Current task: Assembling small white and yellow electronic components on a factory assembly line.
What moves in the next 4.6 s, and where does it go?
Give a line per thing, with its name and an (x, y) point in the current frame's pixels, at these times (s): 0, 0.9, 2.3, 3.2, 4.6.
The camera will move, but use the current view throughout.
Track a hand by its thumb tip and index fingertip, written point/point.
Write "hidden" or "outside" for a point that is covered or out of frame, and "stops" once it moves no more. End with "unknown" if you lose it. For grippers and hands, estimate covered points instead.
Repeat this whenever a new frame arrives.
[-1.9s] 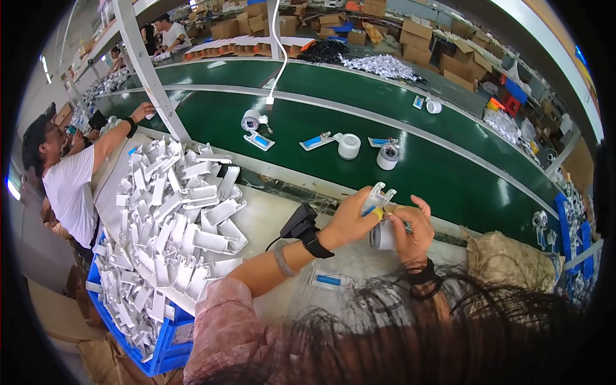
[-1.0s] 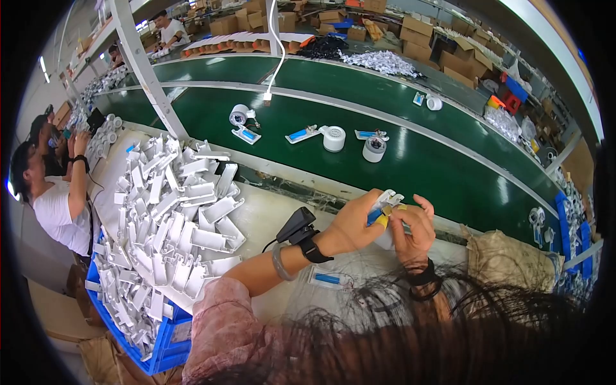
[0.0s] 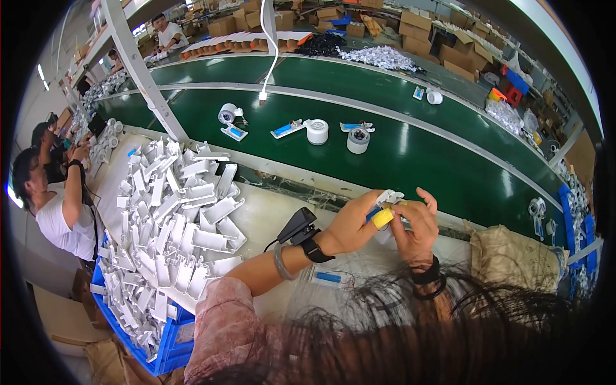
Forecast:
white mini fan with blue battery: (385, 212) (379, 213) (314, 125) stops
white mini fan with blue battery: (230, 120) (230, 120) (218, 110) (401, 216) (393, 207)
left hand: (386, 218)/(390, 193) (376, 210)/(383, 198) (223, 116)/(222, 117) (376, 187)/(383, 177) (390, 211)/(392, 191)
right hand: (394, 212)/(396, 209) (386, 212)/(390, 209) (408, 204)/(405, 200) (386, 218)/(386, 213) (400, 210)/(401, 205)

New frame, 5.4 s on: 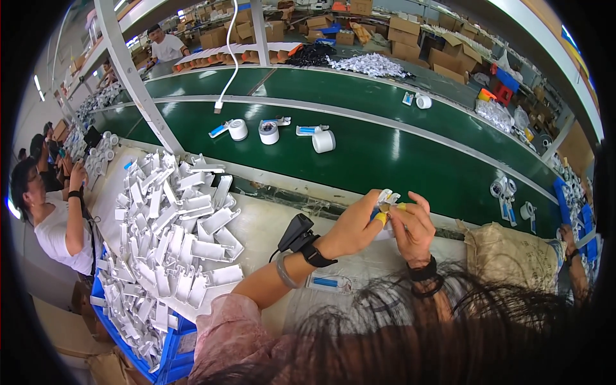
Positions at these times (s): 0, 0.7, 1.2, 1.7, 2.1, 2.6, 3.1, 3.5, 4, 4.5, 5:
white mini fan with blue battery: (385, 210) (387, 211) (386, 214) (386, 218) (367, 192) (335, 160) stops
white mini fan with blue battery: (331, 283) (331, 283) (331, 283) (331, 283) (331, 283) (340, 275) (372, 224) (366, 210) (377, 210) (383, 211) (385, 212)
left hand: (380, 217)/(387, 194) (389, 226)/(393, 195) (383, 217)/(389, 196) (379, 214)/(386, 198) (358, 186)/(357, 173) (359, 212)/(361, 202) (361, 217)/(364, 199) (365, 193)/(368, 190) (370, 212)/(376, 194) (375, 219)/(382, 198) (374, 219)/(384, 200)
right hand: (392, 216)/(393, 210) (395, 216)/(396, 210) (393, 216)/(394, 211) (390, 220)/(392, 214) (383, 220)/(389, 213) (356, 276)/(360, 271) (379, 219)/(380, 215) (387, 213)/(386, 205) (389, 213)/(391, 211) stops

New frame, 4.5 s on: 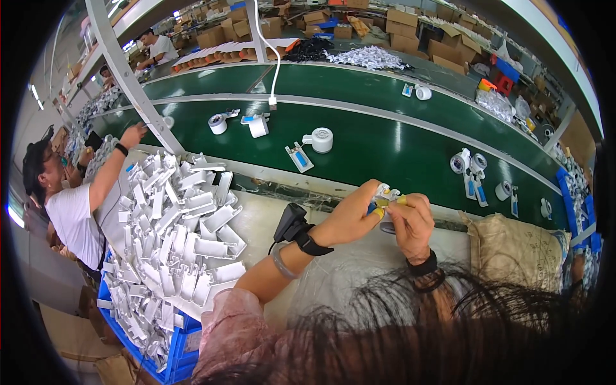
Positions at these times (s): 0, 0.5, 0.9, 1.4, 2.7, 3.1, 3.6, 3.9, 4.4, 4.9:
left hand: (376, 212)/(383, 191) (376, 212)/(384, 193) (389, 214)/(391, 192) (382, 212)/(389, 188) (384, 210)/(391, 194) (383, 211)/(387, 186) (392, 221)/(391, 180) (392, 220)/(390, 181) (392, 221)/(390, 183) (386, 214)/(390, 181)

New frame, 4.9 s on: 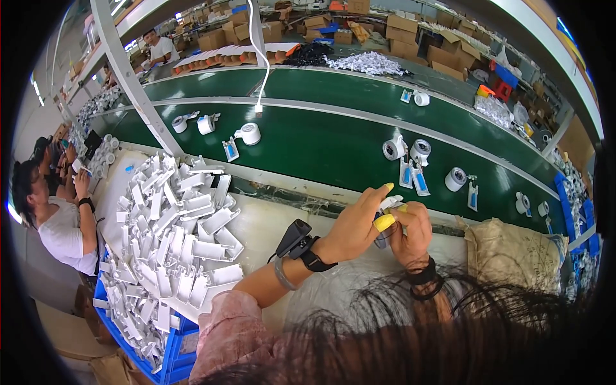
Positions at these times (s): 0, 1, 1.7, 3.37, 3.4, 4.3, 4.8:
white mini fan with blue battery: (387, 216) (352, 170) (231, 121) stops
white mini fan with blue battery: (398, 159) (398, 159) (368, 147) (374, 218) (374, 218) (365, 209) (373, 210)
left hand: (383, 218)/(388, 186) (338, 156)/(344, 150) (365, 172)/(361, 158) (354, 212)/(363, 200) (355, 212)/(363, 200) (356, 215)/(363, 199) (366, 223)/(373, 203)
right hand: (392, 220)/(393, 212) (400, 195)/(402, 188) (371, 147)/(378, 134) (374, 225)/(382, 218) (376, 224)/(383, 218) (376, 222)/(380, 212) (381, 220)/(382, 216)

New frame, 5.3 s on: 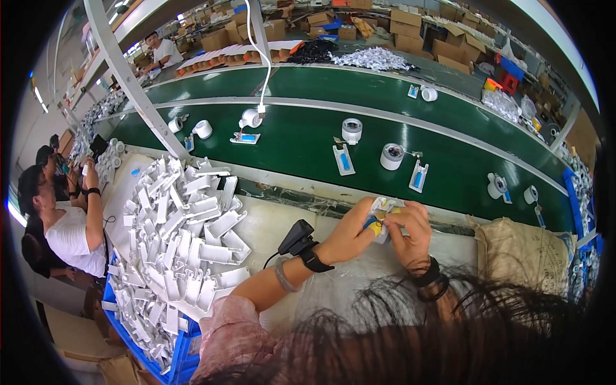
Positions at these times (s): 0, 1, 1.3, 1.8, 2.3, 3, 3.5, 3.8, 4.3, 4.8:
white mini fan with blue battery: (380, 217) (379, 219) (378, 220) (379, 219) (417, 171) (362, 147) stops
white mini fan with blue battery: (348, 142) (348, 142) (348, 142) (348, 142) (311, 135) (364, 236) (369, 223) (373, 221) (368, 212) (374, 216)
left hand: (371, 228)/(382, 204) (380, 226)/(384, 207) (378, 225)/(384, 207) (374, 218)/(380, 202) (317, 148)/(299, 145) (348, 245)/(367, 225) (358, 212)/(360, 192) (359, 211)/(362, 190) (365, 211)/(368, 198) (372, 225)/(375, 203)
right hand: (388, 223)/(388, 218) (390, 223)/(392, 219) (389, 224)/(391, 220) (391, 218)/(392, 217) (422, 182)/(425, 172) (376, 233)/(375, 213) (375, 247)/(379, 237) (374, 234)/(381, 226) (383, 216)/(385, 211) (385, 222)/(386, 219)

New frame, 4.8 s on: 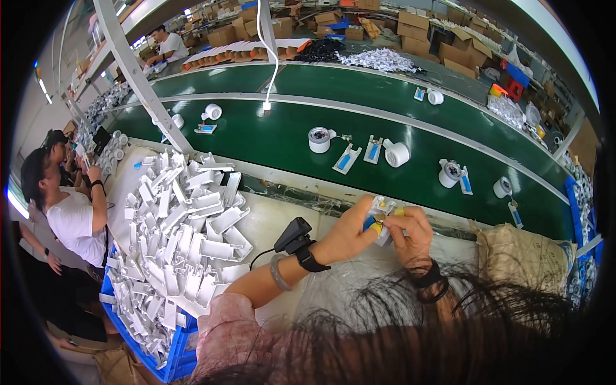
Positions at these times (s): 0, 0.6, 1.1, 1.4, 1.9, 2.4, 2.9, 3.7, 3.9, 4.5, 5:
white mini fan with blue battery: (379, 217) (381, 219) (381, 221) (380, 221) (307, 147) (225, 143) stops
white mini fan with blue battery: (331, 147) (331, 147) (331, 147) (331, 147) (331, 147) (287, 141) (305, 142) (366, 230) (368, 222) (369, 227) (373, 222)
left hand: (375, 226)/(379, 205) (379, 231)/(383, 206) (379, 225)/(381, 207) (375, 221)/(378, 209) (282, 131)/(286, 129) (306, 145)/(293, 143) (323, 147)/(320, 138) (344, 216)/(350, 201) (355, 210)/(355, 191) (368, 210)/(376, 207) (373, 226)/(380, 207)
right hand: (388, 224)/(389, 220) (389, 224)/(391, 220) (390, 224)/(391, 220) (387, 225)/(388, 221) (384, 220)/(387, 211) (383, 218)/(383, 211) (385, 221)/(384, 215) (369, 240)/(369, 229) (370, 236)/(367, 227) (389, 218)/(392, 214) (384, 226)/(386, 220)

